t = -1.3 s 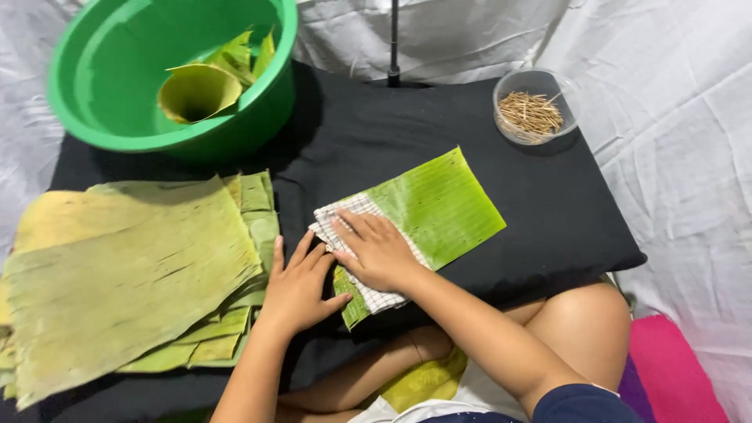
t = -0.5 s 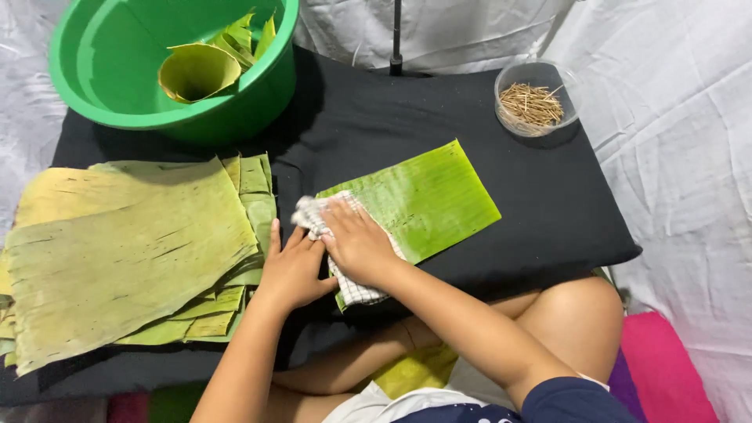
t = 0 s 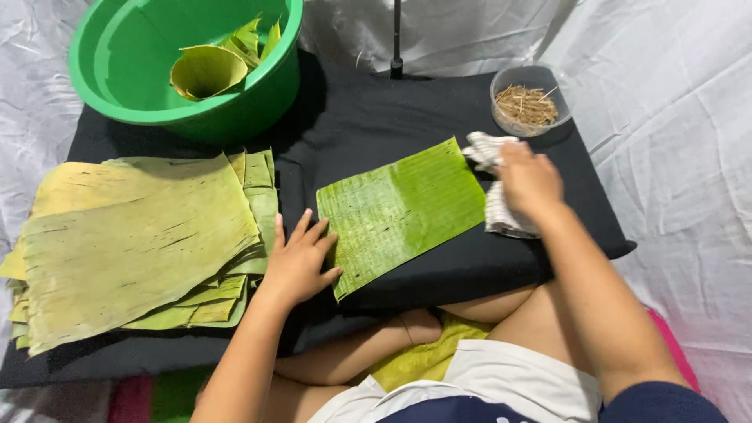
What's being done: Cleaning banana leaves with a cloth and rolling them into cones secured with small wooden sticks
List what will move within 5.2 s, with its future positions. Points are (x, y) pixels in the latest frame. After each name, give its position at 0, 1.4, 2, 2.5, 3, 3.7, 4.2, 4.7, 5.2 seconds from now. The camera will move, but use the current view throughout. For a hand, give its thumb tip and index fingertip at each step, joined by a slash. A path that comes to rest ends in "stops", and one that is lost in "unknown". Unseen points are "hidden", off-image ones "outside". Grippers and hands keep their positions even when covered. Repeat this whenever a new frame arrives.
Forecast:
white checkered cloth: (503, 188) (536, 181) stops
bright green banana leaf: (399, 216) (407, 234) (407, 239) (435, 244) (429, 238) (436, 227) (478, 178) (466, 88) (466, 92)
left hand: (339, 273)/(332, 236) (356, 254)/(321, 242) (359, 243)/(357, 241) (409, 293)/(413, 227) (391, 234)/(442, 261) (417, 258)/(423, 236) (444, 214)/(459, 226) (452, 115)/(476, 122) (451, 119)/(474, 125)
right hand: (500, 171)/(505, 147) (458, 179)/(450, 163) (442, 232)/(443, 225) (445, 260)/(432, 259) (440, 297)/(435, 253) (437, 275)/(428, 232) (489, 203)/(482, 182) (522, 105)/(523, 108) (519, 101)/(517, 93)

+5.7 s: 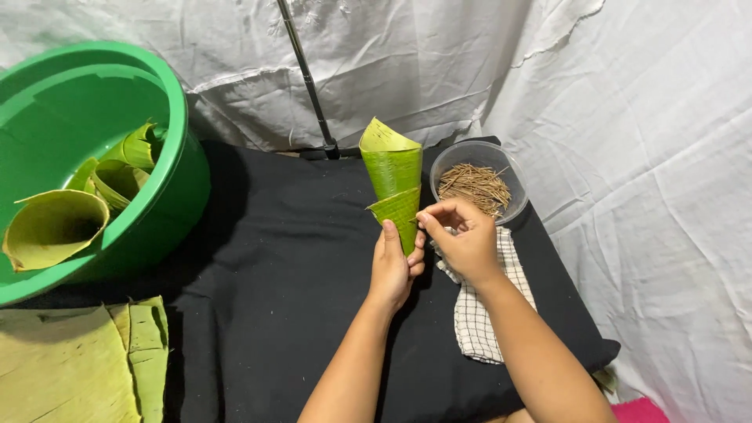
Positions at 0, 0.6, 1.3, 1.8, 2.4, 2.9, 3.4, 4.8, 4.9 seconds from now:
bright green banana leaf: (394, 183) (406, 179) (407, 186) (409, 184) (450, 189) (413, 268) (336, 353) (308, 341) (304, 347)
left hand: (380, 218)/(416, 219) (395, 221)/(415, 226) (403, 232)/(420, 210) (399, 230)/(425, 221) (435, 254)/(434, 228) (346, 287)/(346, 269) (309, 339)/(318, 298) (298, 330)/(306, 309) (286, 333)/(303, 312)
right hand: (422, 218)/(425, 212) (421, 223)/(418, 219) (422, 227)/(421, 223) (418, 228)/(419, 224) (437, 218)/(462, 178) (421, 319)/(425, 310) (351, 399)/(365, 337) (365, 384)/(316, 383) (350, 410)/(312, 390)

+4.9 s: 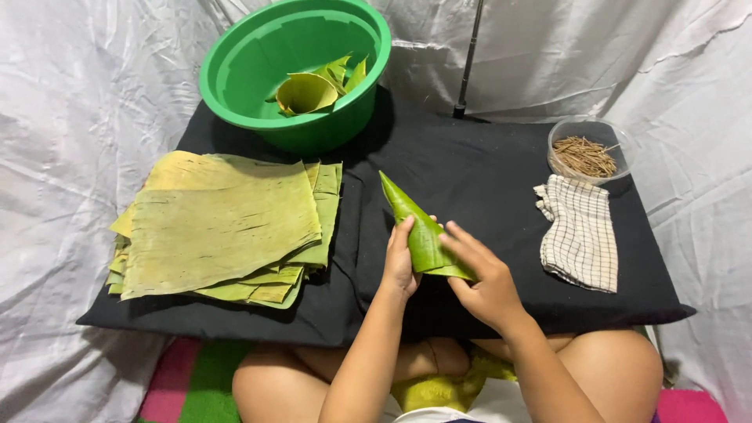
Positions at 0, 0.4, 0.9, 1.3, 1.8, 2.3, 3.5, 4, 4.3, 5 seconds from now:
white checkered cloth: (578, 233) (578, 233) (578, 233) (578, 233) (578, 233) (578, 233) (578, 233) (578, 233) (578, 233) (557, 218)
bright green banana leaf: (419, 230) (417, 233) (419, 240) (421, 231) (437, 240) (398, 147) (293, 88) stops
banana leaf with dark slits: (221, 228) (221, 228) (221, 228) (221, 228) (221, 228) (221, 228) (221, 228) (251, 218) (303, 207) (428, 231)
left hand: (409, 217)/(417, 214) (413, 218)/(407, 217) (400, 223)/(410, 210) (408, 218)/(415, 207) (426, 231)/(407, 214) (382, 143)/(358, 115) (236, 205)/(228, 198) (155, 243)/(139, 234) (185, 232)/(163, 226) (361, 259)/(353, 233)
right hand: (451, 271)/(437, 237) (464, 263)/(432, 244) (456, 259)/(455, 225) (443, 259)/(419, 243) (468, 238)/(456, 215) (431, 122)/(416, 102) (335, 186)/(332, 183) (323, 210)/(316, 197) (400, 211)/(392, 197) (530, 235)/(551, 221)

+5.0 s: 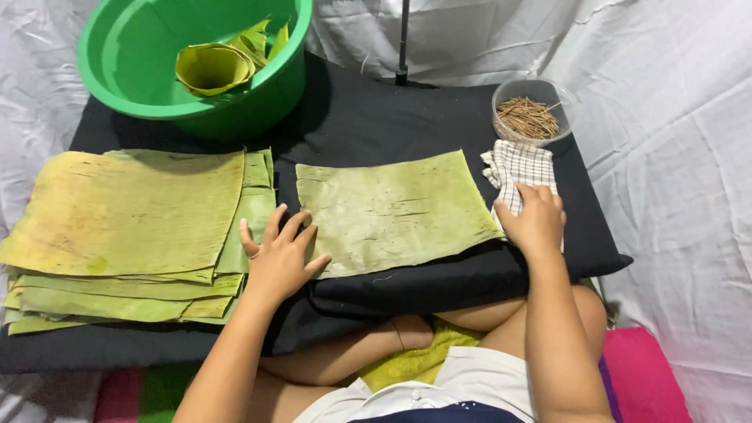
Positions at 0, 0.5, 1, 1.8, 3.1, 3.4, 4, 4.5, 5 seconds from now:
white checkered cloth: (524, 188) (431, 181) (375, 201) (341, 208) (493, 210) (520, 205) (523, 209) (512, 215) (512, 215)
banana leaf with dark slits: (395, 215) (384, 215) (397, 210) (409, 212) (388, 212) (399, 210) (393, 190) (408, 195) (394, 214)
left hand: (326, 258)/(313, 230) (316, 256)/(315, 224) (319, 266)/(306, 232) (325, 270)/(311, 230) (328, 268)/(311, 226) (334, 277)/(325, 240) (305, 212)/(309, 205) (294, 183)/(294, 166) (326, 263)/(314, 221)
right hand: (498, 205)/(516, 189) (427, 191)/(437, 173) (353, 211)/(367, 182) (316, 220)/(317, 187) (485, 211)/(483, 186) (515, 206)/(507, 175) (504, 200)/(505, 199) (480, 119)/(481, 109) (478, 213)/(490, 196)

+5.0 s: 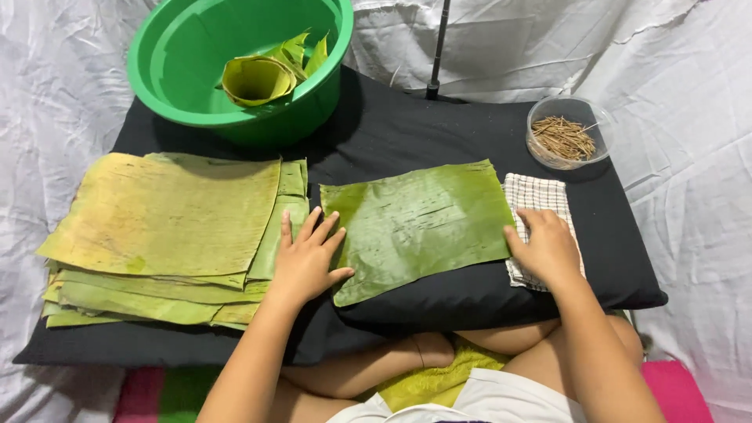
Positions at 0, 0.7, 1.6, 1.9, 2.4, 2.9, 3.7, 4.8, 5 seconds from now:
white checkered cloth: (541, 228) (489, 191) (473, 197) (356, 230) (475, 196) (412, 258) (609, 244) stops
banana leaf with dark slits: (419, 229) (403, 233) (402, 233) (426, 227) (406, 235) (426, 232) (415, 224) (426, 245) (423, 241)
left hand: (349, 275)/(340, 232) (353, 274)/(341, 230) (348, 279)/(334, 240) (341, 281)/(328, 246) (346, 280)/(332, 240) (344, 284)/(332, 246) (359, 297)/(367, 269) (365, 244)/(339, 222) (377, 273)/(372, 263)
right hand: (506, 233)/(519, 215) (499, 176)/(493, 174) (466, 174)/(471, 160) (332, 222)/(333, 198) (455, 181)/(461, 162) (378, 257)/(384, 219) (503, 248)/(501, 227) (487, 172)/(491, 179) (485, 189)/(491, 203)

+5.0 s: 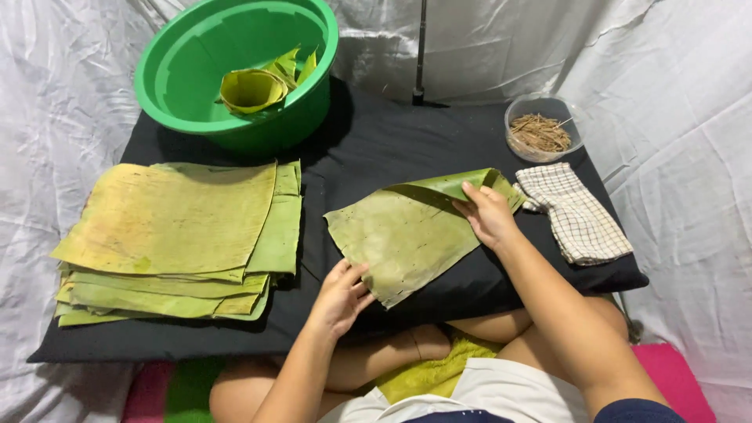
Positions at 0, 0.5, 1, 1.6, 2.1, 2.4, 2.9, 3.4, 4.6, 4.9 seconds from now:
banana leaf with dark slits: (411, 235) (425, 233) (442, 229) (433, 230) (426, 229) (420, 223) (417, 226) (434, 227) (444, 233) (450, 243)
left hand: (367, 264)/(363, 258) (399, 246)/(401, 247) (404, 278)/(395, 208) (413, 293)/(391, 244) (395, 280)/(383, 235) (374, 262)/(379, 220) (367, 253)/(380, 222) (411, 289)/(404, 263) (431, 297)/(395, 236) (414, 269)/(426, 278)
right hand: (467, 183)/(473, 196) (448, 256)/(475, 270) (464, 253)/(442, 248) (452, 246)/(451, 227) (430, 250)/(446, 240) (436, 236)/(421, 234) (450, 213)/(446, 221) (453, 216)/(447, 230) (440, 273)/(446, 205) (452, 285)/(444, 213)

